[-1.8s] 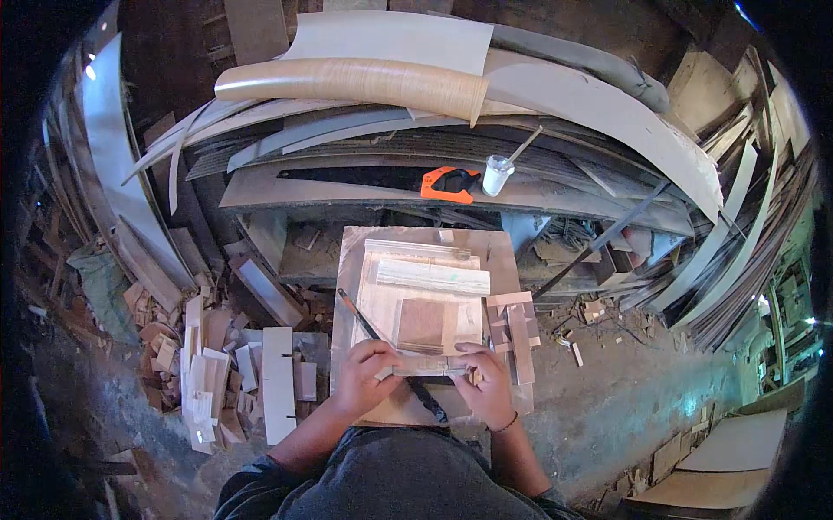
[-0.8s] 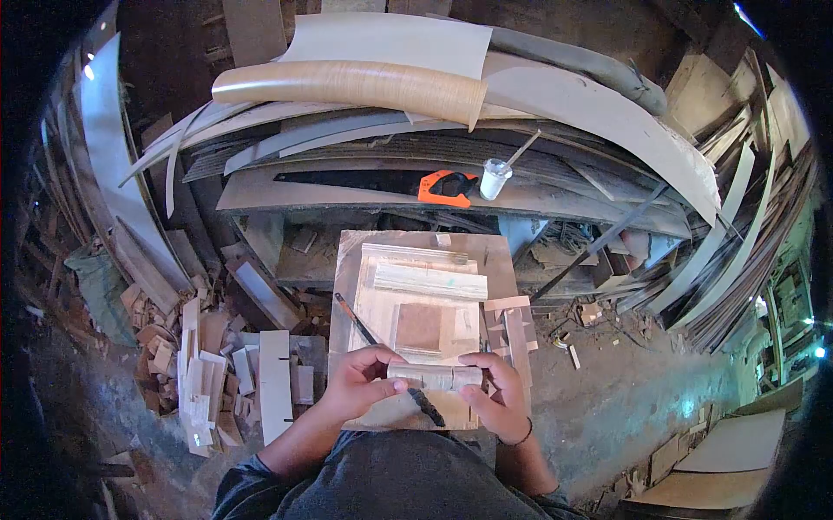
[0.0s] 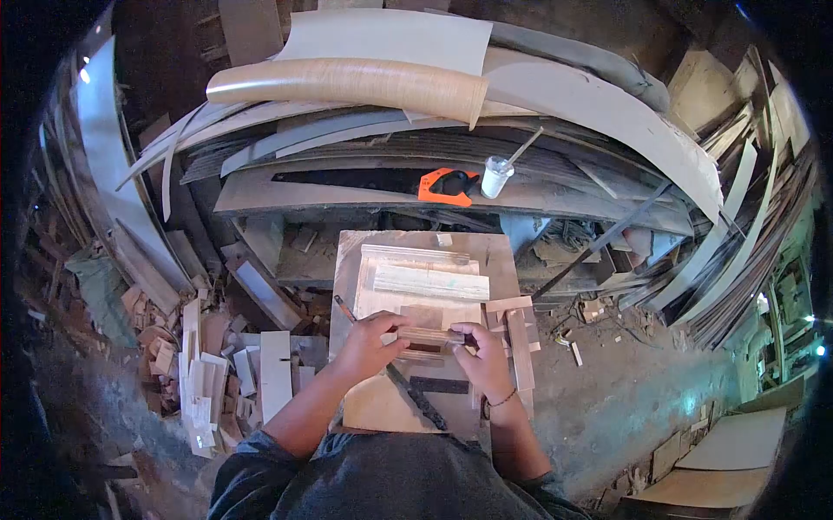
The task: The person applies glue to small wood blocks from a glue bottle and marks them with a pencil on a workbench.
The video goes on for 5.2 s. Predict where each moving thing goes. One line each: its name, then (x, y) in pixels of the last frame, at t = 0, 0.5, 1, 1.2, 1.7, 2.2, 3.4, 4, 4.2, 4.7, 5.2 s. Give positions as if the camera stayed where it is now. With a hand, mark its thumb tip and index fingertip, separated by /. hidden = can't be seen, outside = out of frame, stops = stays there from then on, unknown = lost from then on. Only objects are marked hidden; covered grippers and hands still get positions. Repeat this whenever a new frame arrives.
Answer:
small plywood strip: (428, 335) (420, 347) (421, 348) (421, 347) (424, 349) (424, 349) (344, 358) (343, 370) (339, 368) stops
thin hacksaw blade with black handle: (389, 367) (389, 367) (389, 367) (389, 367) (389, 367) (389, 367) (396, 375) (351, 362) (338, 370) stops
left hand: (403, 343)/(405, 323) (393, 362)/(390, 335) (398, 362)/(388, 349) (399, 363)/(388, 349) (401, 362)/(391, 352) (401, 362)/(391, 352) (342, 375)/(333, 357) (346, 384)/(337, 364) (348, 377)/(338, 367) (355, 368)/(342, 371) (352, 363)/(347, 371)
right hand: (456, 349)/(454, 330) (450, 361)/(449, 343) (446, 367)/(443, 342) (454, 363)/(444, 343) (458, 363)/(447, 345) (457, 363)/(447, 346) (426, 406)/(429, 389) (387, 405)/(388, 388) (383, 410)/(380, 384) (379, 410)/(374, 382) (380, 414)/(372, 384)

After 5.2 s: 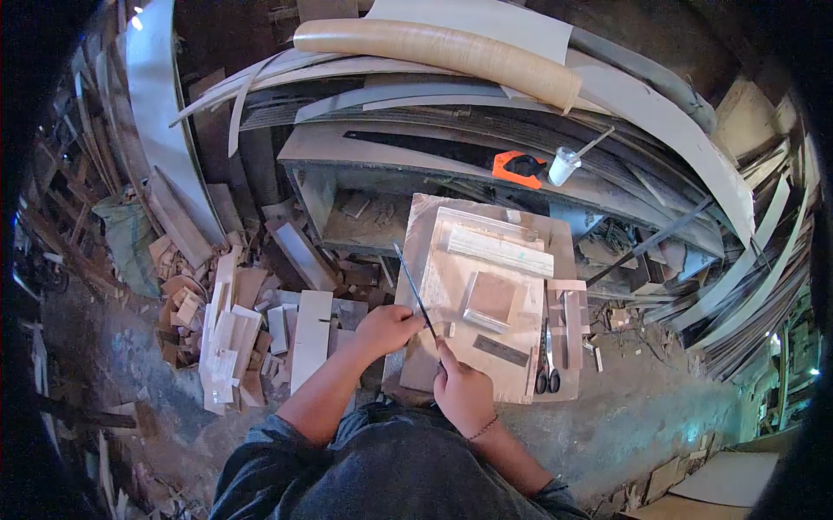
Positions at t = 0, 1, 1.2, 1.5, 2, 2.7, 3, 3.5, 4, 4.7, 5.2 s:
left hand: (421, 320)/(409, 330) (420, 337)/(412, 315) (416, 339)/(411, 316) (416, 339)/(413, 316) (414, 334)/(412, 311) (416, 336)/(410, 312) (418, 336)/(411, 314) (421, 333)/(414, 312) (419, 334)/(414, 312) (420, 332)/(411, 313) (417, 333)/(411, 318)
right hand: (444, 375)/(441, 342) (443, 371)/(441, 341) (454, 371)/(454, 339) (454, 376)/(451, 342) (440, 371)/(442, 336) (439, 371)/(439, 338) (439, 372)/(439, 338) (438, 372)/(438, 339) (439, 372)/(439, 340) (439, 372)/(439, 340) (433, 359)/(432, 329)

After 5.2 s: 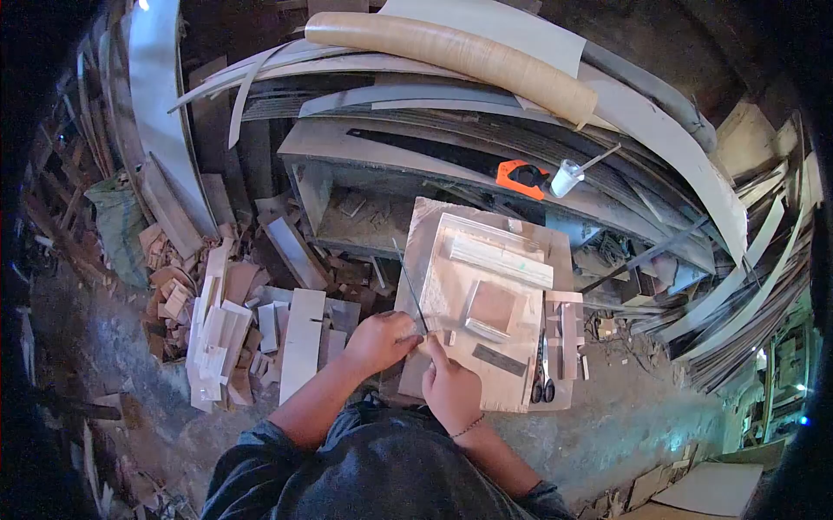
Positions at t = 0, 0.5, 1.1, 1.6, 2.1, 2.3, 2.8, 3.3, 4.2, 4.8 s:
thin hacksaw blade with black handle: (419, 308) (423, 320) (424, 321) (428, 331) (430, 338) (419, 312) (419, 309) (426, 328) (427, 330) (430, 335)
right hand: (433, 368)/(434, 337) (438, 384)/(441, 351) (439, 382)/(441, 351) (443, 395)/(447, 359) (449, 406)/(451, 372) (433, 371)/(434, 338) (430, 370)/(433, 336) (438, 384)/(440, 350) (447, 394)/(446, 364) (449, 402)/(450, 369)

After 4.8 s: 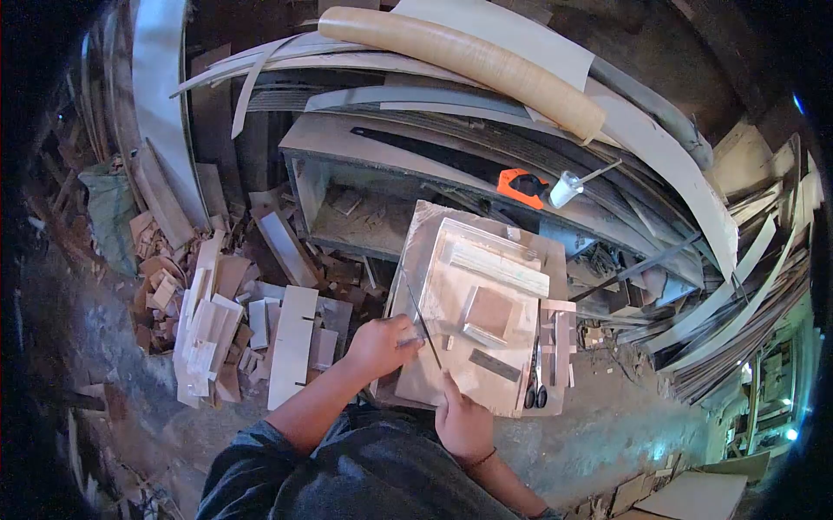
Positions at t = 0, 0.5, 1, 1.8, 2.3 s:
small plywood strip: (407, 335) (407, 329) (399, 290) (424, 316) (423, 304)
thin hacksaw blade with black handle: (429, 339) (439, 329) (522, 313) (526, 310) (512, 308)
left hand: (420, 344)/(406, 332) (414, 341)/(402, 325) (403, 299)/(392, 290) (430, 329)/(423, 313) (428, 316)/(420, 302)
right hand: (446, 406)/(448, 373) (453, 387)/(456, 354) (539, 361)/(544, 349) (543, 358)/(550, 344) (544, 349)/(546, 335)

